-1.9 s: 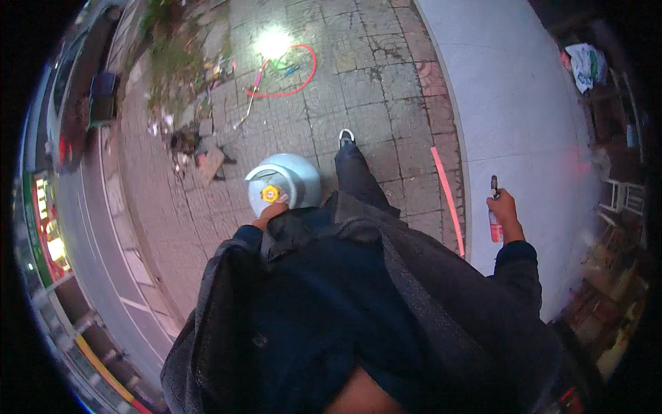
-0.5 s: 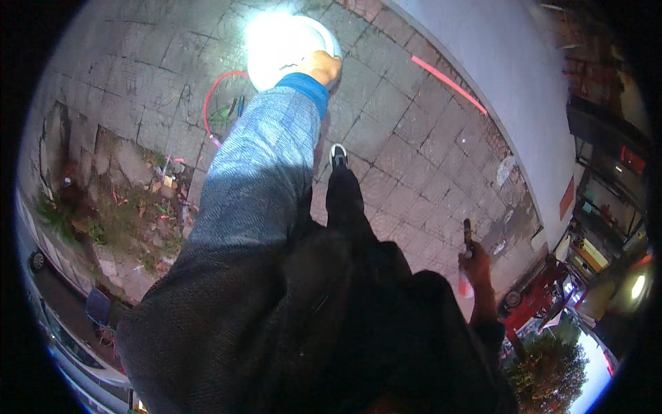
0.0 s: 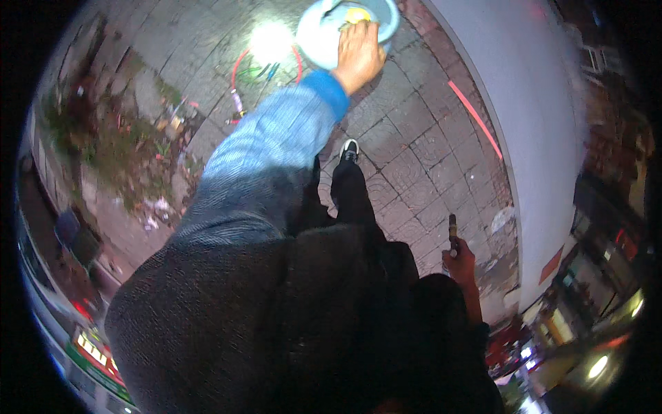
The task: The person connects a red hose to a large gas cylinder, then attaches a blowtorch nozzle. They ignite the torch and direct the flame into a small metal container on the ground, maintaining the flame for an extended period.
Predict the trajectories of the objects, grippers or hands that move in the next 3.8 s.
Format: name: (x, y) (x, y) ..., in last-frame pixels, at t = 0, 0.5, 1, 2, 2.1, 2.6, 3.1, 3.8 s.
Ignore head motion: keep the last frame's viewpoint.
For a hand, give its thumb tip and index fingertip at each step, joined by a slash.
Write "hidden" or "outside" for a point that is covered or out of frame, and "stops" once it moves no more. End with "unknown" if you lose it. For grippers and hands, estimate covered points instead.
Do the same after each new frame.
large grey gas cylinder: (339, 29) (353, 37) stops
small red butane can with brass torch head: (452, 254) (407, 179) (316, 146) (307, 103) (308, 101) (321, 102) (322, 119) (325, 123)
red gas hose: (296, 57) (296, 57) (296, 57) (296, 57) (296, 57) (296, 57) (309, 71) (294, 77)
small wooden stool: (254, 214) (254, 214) (254, 214) (269, 211) hidden hidden hidden hidden
left hand: (374, 49)/(369, 30) (255, 227)/(251, 227) (263, 227)/(262, 228) (282, 207)/(284, 203) (284, 201)/(286, 198) (251, 154)/(253, 156) (239, 111)/(241, 113) (294, 98)/(297, 89)
right hand: (443, 252)/(452, 241) (393, 175)/(395, 151) (311, 150)/(308, 129) (309, 109)/(307, 97) (310, 106)/(308, 93) (325, 107)/(326, 101) (324, 117)/(327, 107) (289, 100)/(293, 88)

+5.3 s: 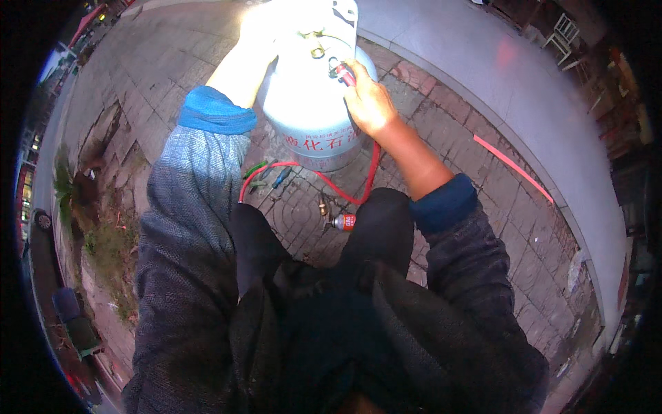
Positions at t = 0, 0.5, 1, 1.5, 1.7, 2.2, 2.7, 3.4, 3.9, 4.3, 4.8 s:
red gas hose: (336, 189) (345, 195) (356, 201) (356, 201) (359, 200) (360, 200) stops
left hand: outside/(305, 5) (315, 102)/(320, 100) (357, 114)/(364, 117) (340, 104)/(350, 111) (341, 103)/(351, 110) (349, 105)/(357, 110) (352, 94)/(360, 101) (350, 92)/(355, 94) (352, 93)/(363, 93) (350, 87)/(358, 93) (346, 93)/(356, 97)
right hand: (352, 88)/(352, 65) (327, 64)/(331, 55) (316, 46)/(324, 62) (304, 43)/(322, 58) (305, 43)/(328, 46) (312, 52)/(324, 43) (308, 50)/(319, 58) (303, 48)/(312, 58) (312, 53)/(326, 49) stops

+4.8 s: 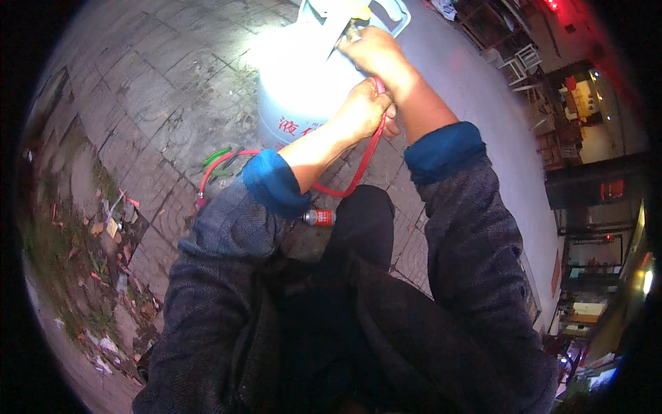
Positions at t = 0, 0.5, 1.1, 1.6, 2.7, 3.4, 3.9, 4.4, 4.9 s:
red gas hose: (335, 194) (337, 195) (334, 198) (335, 197) (336, 203) (342, 197) (374, 185) (380, 179) (351, 205)
left hand: (385, 98)/(392, 104) (390, 94)/(394, 100) (387, 93)/(394, 102) (387, 91)/(389, 103) (385, 99)/(386, 101) (394, 105)/(397, 106) (417, 111)/(419, 120) (420, 115)/(414, 115) (400, 90)/(401, 89)
right hand: (346, 43)/(356, 41) (342, 41)/(351, 50) (345, 43)/(356, 49) (347, 33)/(344, 48) (350, 44)/(356, 44) (357, 44)/(367, 42) (379, 42)/(393, 41) (374, 41)/(377, 48) (362, 49)/(367, 50)

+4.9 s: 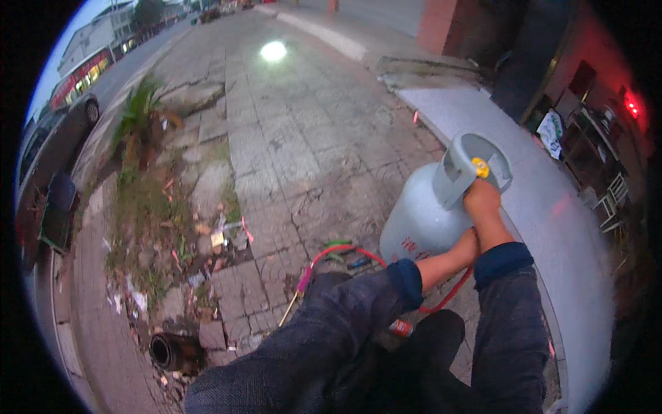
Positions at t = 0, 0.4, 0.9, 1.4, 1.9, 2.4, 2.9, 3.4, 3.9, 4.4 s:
long blowtorch wand with pink handle: (304, 282) (304, 282) (304, 282) (304, 282) (304, 282) (304, 282) (305, 269) (301, 271) (264, 279) (262, 295)
red gas hose: (427, 310) (421, 309) (420, 308) (420, 308) (420, 307) (422, 307) (423, 307) (410, 299) (392, 294) (388, 294)
left hand: (489, 230)/(491, 229) (486, 241)/(486, 239) (487, 239)/(483, 241) (478, 248)/(481, 239) (290, 252)/(292, 256) (284, 282)/(287, 285) (302, 272)/(293, 268) (301, 279)/(296, 272) (255, 281)/(246, 268) (242, 283)/(234, 280)
right hand: (471, 189)/(474, 191) (464, 196)/(466, 195) (459, 190)/(462, 196) (469, 183)/(479, 182) (466, 187)/(465, 186) (481, 186)/(485, 185) (475, 190)/(478, 190) (478, 203)/(484, 203) (470, 178)/(474, 170) (470, 176)/(469, 168)

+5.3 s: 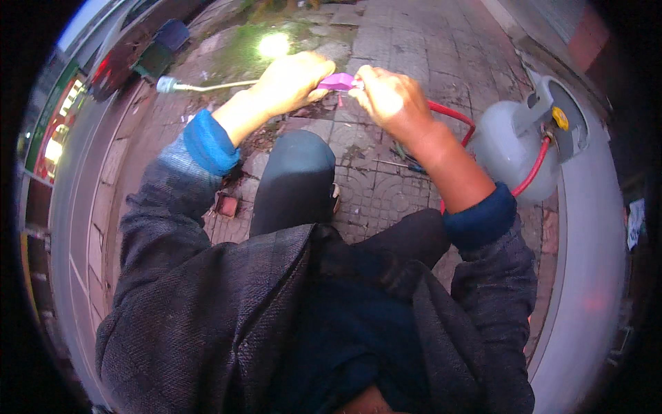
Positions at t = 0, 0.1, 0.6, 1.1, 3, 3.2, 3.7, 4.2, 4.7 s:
small red butane can with brass torch head: hidden hidden hidden hidden (414, 238) (390, 209) (244, 107) (223, 157) (233, 190)
long blowtorch wand with pink handle: (333, 82) (330, 74) (255, 31) (185, 59) (214, 101) (209, 113) (174, 136) (138, 163) (130, 179)
red gas hose: (465, 122) (459, 119) (415, 156) (359, 132) (412, 197) (389, 177) (300, 172) (246, 185) (204, 185)
left hand: (324, 98)/(329, 72) (322, 95)/(320, 65) (201, 41)/(228, 28) (164, 53)/(176, 44) (197, 105)/(193, 109) (178, 121)/(194, 115) (177, 144)/(190, 140) (153, 173)/(162, 165) (142, 177)/(150, 172)
right hand: (353, 94)/(363, 81) (355, 81)/(364, 71) (315, 48)/(328, 53) (295, 100)/(310, 105) (408, 252)/(411, 237) (407, 253)/(407, 231) (229, 116)/(228, 95) (210, 160)/(203, 154) (217, 208)/(222, 199)

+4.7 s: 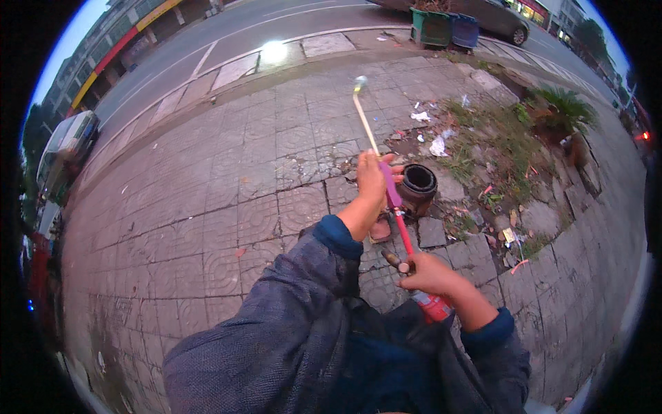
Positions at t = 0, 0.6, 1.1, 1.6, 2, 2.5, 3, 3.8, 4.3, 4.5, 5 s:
small red butane can with brass torch head: (426, 296) (392, 299) (455, 230) (457, 142) (451, 138) (452, 140) (466, 151) (446, 285) (422, 267) stops
long blowtorch wand with pink handle: (389, 184) (382, 192) (382, 199) (399, 229) (399, 231) (399, 233) (396, 232) (403, 256) stops
red gas hose: (407, 240) (391, 250) (404, 289) (398, 295) (397, 298) (397, 298) (399, 296) (413, 315) stops
left hand: (370, 150)/(379, 153) (369, 155)/(379, 166) (363, 161)/(379, 173) (388, 187)/(403, 194) (386, 190)/(402, 195) (385, 191)/(402, 196) (383, 190)/(398, 199) (414, 212)/(413, 222) (417, 216)/(417, 221) stops
right hand: (400, 286)/(405, 274) (376, 294)/(387, 278) (449, 213)/(444, 196) (451, 108)/(446, 105) (446, 104)/(441, 99) (450, 105)/(444, 101) (478, 125)/(471, 114) (467, 259)/(461, 243) (445, 249)/(442, 239) (446, 256)/(445, 247) (448, 259)/(447, 262)

